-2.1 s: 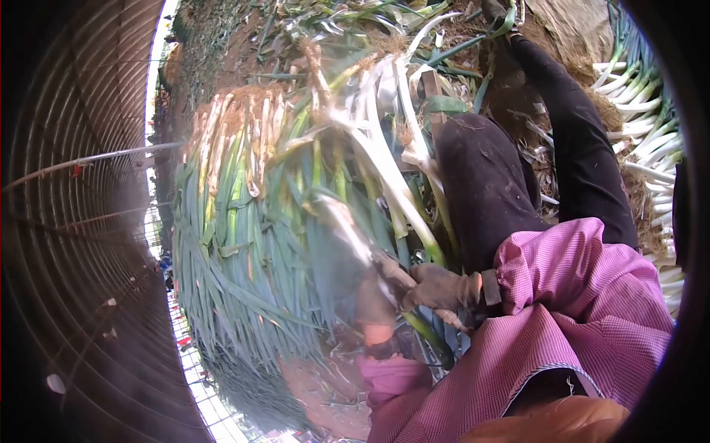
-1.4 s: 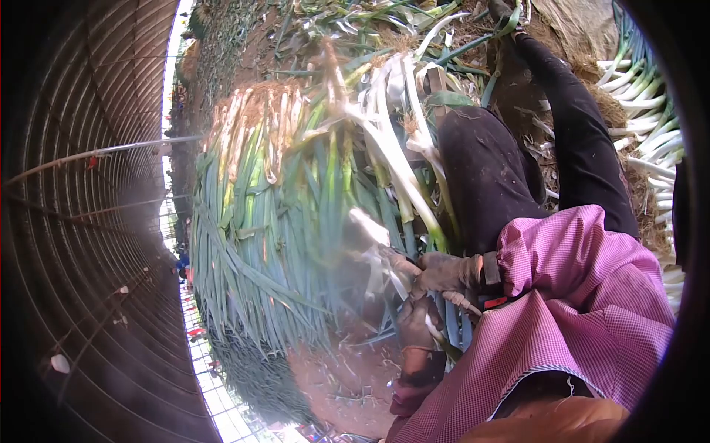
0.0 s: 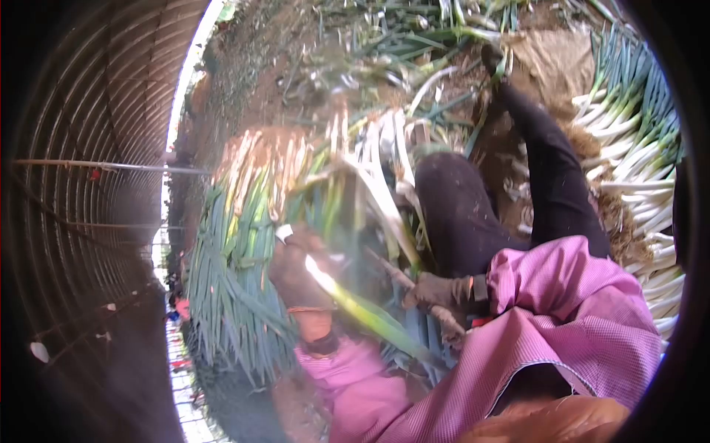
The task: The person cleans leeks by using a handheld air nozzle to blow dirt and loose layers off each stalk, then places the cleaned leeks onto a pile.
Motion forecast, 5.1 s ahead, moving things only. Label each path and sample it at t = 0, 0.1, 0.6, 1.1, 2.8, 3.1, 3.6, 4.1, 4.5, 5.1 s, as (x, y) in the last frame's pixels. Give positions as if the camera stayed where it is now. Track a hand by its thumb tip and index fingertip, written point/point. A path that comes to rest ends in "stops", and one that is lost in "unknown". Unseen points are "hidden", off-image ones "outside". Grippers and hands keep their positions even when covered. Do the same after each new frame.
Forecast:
handheld air nozzle: (399, 276) (426, 293) hidden hidden hidden hidden (388, 281) (510, 245) (496, 229) (496, 229)
leek with white stalk: (344, 297) (352, 275) (388, 279) (424, 281) (503, 237) hidden (651, 187) hidden hidden hidden
slender leek: (407, 195) (407, 195) (407, 195) (407, 195) (407, 195) (407, 195) (407, 195) (407, 195) (386, 212) (370, 215)
left hand: (308, 240)/(317, 242) (309, 214)/(321, 217) (388, 236)/(384, 215) (446, 331)/(444, 318) (476, 300)/(455, 286) (412, 270)/(393, 270) (414, 284)/(395, 278) (493, 261)/(484, 246) (421, 248)/(417, 237) (422, 217)/(411, 214)
right hand: (408, 314)/(403, 310) (408, 306)/(402, 301) (410, 299)/(408, 304) (374, 250)/(366, 254) (568, 190)/(571, 180) unknown

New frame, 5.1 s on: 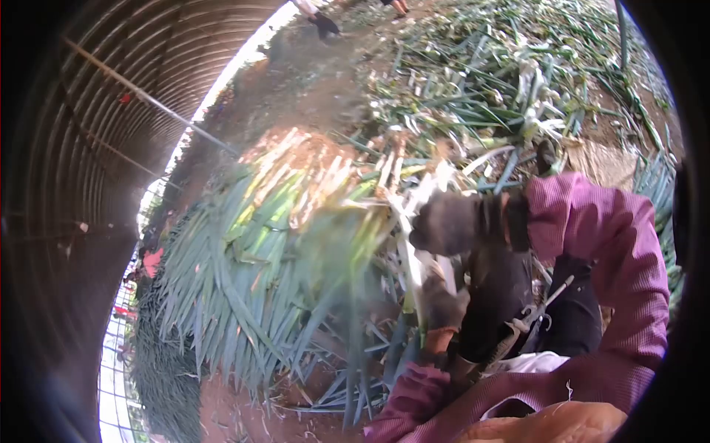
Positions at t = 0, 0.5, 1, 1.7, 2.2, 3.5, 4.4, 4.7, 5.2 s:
slender leek: (415, 266) (459, 241) (494, 226) (644, 343) (651, 276) hidden hidden hidden hidden
long white leek: (416, 254) (416, 254) (416, 254) (416, 254) (416, 296) (380, 311) (506, 267) (612, 260) (654, 286)
left hand: (458, 284)/(448, 278) (457, 285)/(455, 288) (468, 279)/(451, 267) (430, 280)/(411, 279) (439, 311)/(434, 307) (417, 372)/(413, 365) (470, 306)/(468, 298) (490, 277)/(486, 269) (469, 281)/(463, 273)
right hand: (427, 241)/(430, 234) (525, 66)/(524, 62) (505, 190)/(507, 188) (635, 332)/(633, 333) (643, 266)/(646, 269) (369, 267)/(352, 245) (477, 325)/(468, 317) (642, 276)/(647, 269) (634, 286)/(639, 285)

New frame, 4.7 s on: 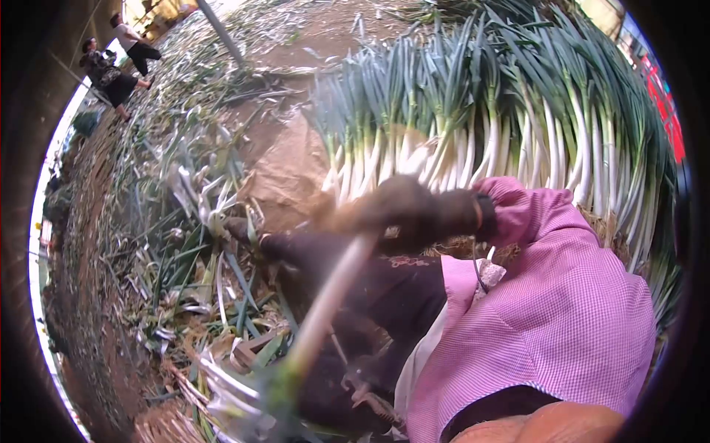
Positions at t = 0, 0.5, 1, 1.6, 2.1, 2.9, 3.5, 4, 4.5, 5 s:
long white leek: (327, 305) (414, 150) hidden hidden hidden hidden hidden hidden hidden hidden
leek with loose white skin: (252, 412) (252, 412) outside outside outside (255, 428) outside (240, 403) (431, 161) hidden
long pale leek: (249, 395) (249, 395) (249, 395) (249, 395) (249, 395) (246, 424) outside (238, 400) (441, 158) hidden
thin leek with brown skin: hidden hidden hidden hidden (213, 408) (213, 408) (213, 408) (222, 409) (233, 410) (245, 411)
left hand: (314, 378)/(305, 378) (313, 394)/(303, 396) outside outside outside (332, 440)/(326, 435) outside outside/(391, 439) (314, 391)/(294, 390) (313, 438)/outside
right hand: (374, 247)/(369, 239) (402, 179)/(404, 171) (285, 268)/(256, 234) (268, 433)/(244, 441) (137, 300)/(128, 290) (235, 372)/(204, 358) (201, 359)/(191, 352) (312, 440)/(301, 436) (423, 133)/(434, 130) (401, 162)/(407, 155)

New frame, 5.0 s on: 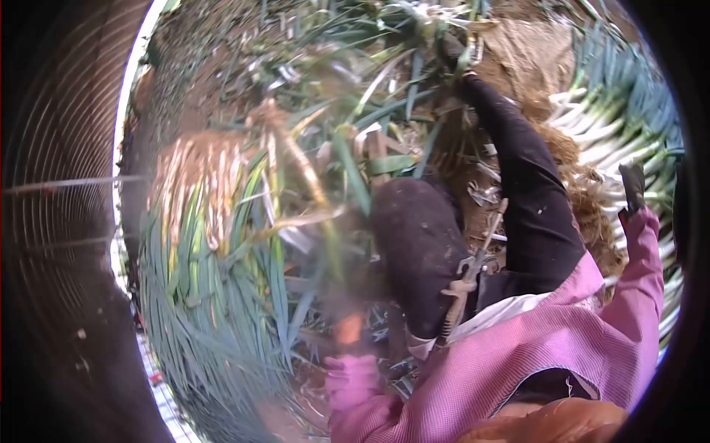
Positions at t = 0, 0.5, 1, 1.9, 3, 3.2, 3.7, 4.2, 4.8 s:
handheld air nozzle: (467, 277) (467, 277) (467, 277) (369, 293) (381, 338) (381, 322) (380, 321) (370, 306) (364, 289)
thin leek with brown skin: (318, 197) (351, 206) (351, 206) (351, 206) (344, 229) (345, 232) (354, 226) (344, 234) (349, 237)
left hand: (350, 277)/(334, 273) (343, 303)/(332, 301) (252, 242)/(241, 243) (384, 387)/(383, 380) (346, 284)/(340, 284) (347, 288)/(343, 286) (353, 276)/(350, 274) (352, 288)/(355, 287) (371, 319)/(367, 314)
right hand: (621, 165)/(626, 167) (515, 275)/(517, 263) (452, 313)/(446, 292) (375, 308)/(361, 293) (386, 391)/(396, 373) (382, 374)/(393, 354) (383, 374)/(391, 355) (365, 354)/(371, 329) (352, 331)/(364, 311)

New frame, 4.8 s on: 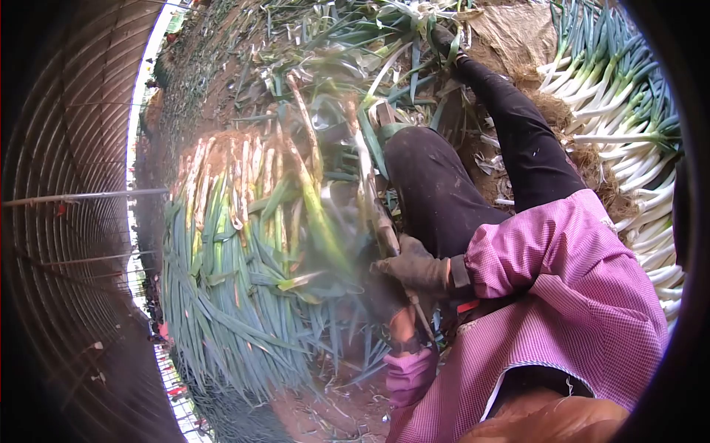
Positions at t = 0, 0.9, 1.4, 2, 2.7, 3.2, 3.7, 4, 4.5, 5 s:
handheld air nozzle: (386, 233) (348, 165) (385, 242) (386, 271) (380, 249) (364, 225) (369, 234) (371, 240) (378, 242) (370, 260)
thin leek with brown skin: (368, 188) (365, 221) (347, 186) (342, 188) (345, 215) (367, 249) (388, 270) (392, 279) (371, 202) (371, 202)
left hand: (395, 271)/(391, 270) (402, 290)/(394, 288) (335, 238)/(350, 242) (338, 243)/(349, 240) (387, 285)/(370, 277) (412, 313)/(399, 303) (409, 324)/(416, 312) (428, 332)/(418, 321) (367, 284)/(356, 278) (334, 229)/(333, 239)
right hand: (377, 266)/(388, 252) (351, 195)/(347, 192) (385, 283)/(398, 266) (394, 313)/(408, 295) (383, 284)/(388, 269) (363, 259)/(370, 249) (367, 264)/(373, 255) (372, 275)/(379, 263) (380, 284)/(375, 265) (383, 297)/(379, 281)

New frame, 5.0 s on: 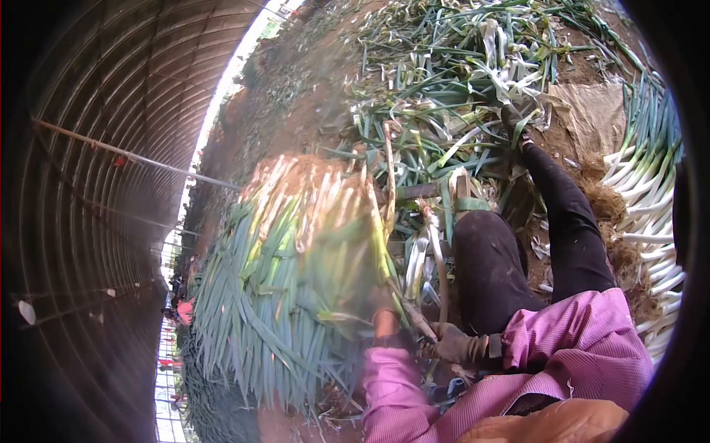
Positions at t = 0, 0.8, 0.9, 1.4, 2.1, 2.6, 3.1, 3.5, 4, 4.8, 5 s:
handheld air nozzle: (417, 318) (419, 307) (414, 300) (413, 289) (417, 299) (407, 287) (398, 287) (403, 322) (408, 318) (396, 308) (394, 307)
thick yellow-green leek: (380, 253) (385, 249) (386, 248) (381, 237) (392, 277) (394, 291) (392, 291) (368, 274) (383, 279) (400, 322) (397, 326)
left hand: (391, 280)/(386, 288) (378, 269)/(371, 271) (377, 267)/(369, 271) (397, 258)/(390, 263) (405, 314)/(398, 306) (425, 328)/(400, 309) (429, 344)/(409, 330) (389, 297)/(367, 285) (406, 302)/(386, 289) (429, 363)/(411, 351) (428, 369)/(412, 347)
right hand: (418, 352)/(419, 338) (418, 335)/(422, 328) (412, 327)/(418, 321) (407, 320)/(409, 312) (409, 329)/(411, 319) (407, 318)/(414, 313) (399, 314)/(401, 310) (405, 355)/(409, 332) (411, 353)/(424, 338) (395, 333)/(399, 323) (393, 328)/(394, 325)

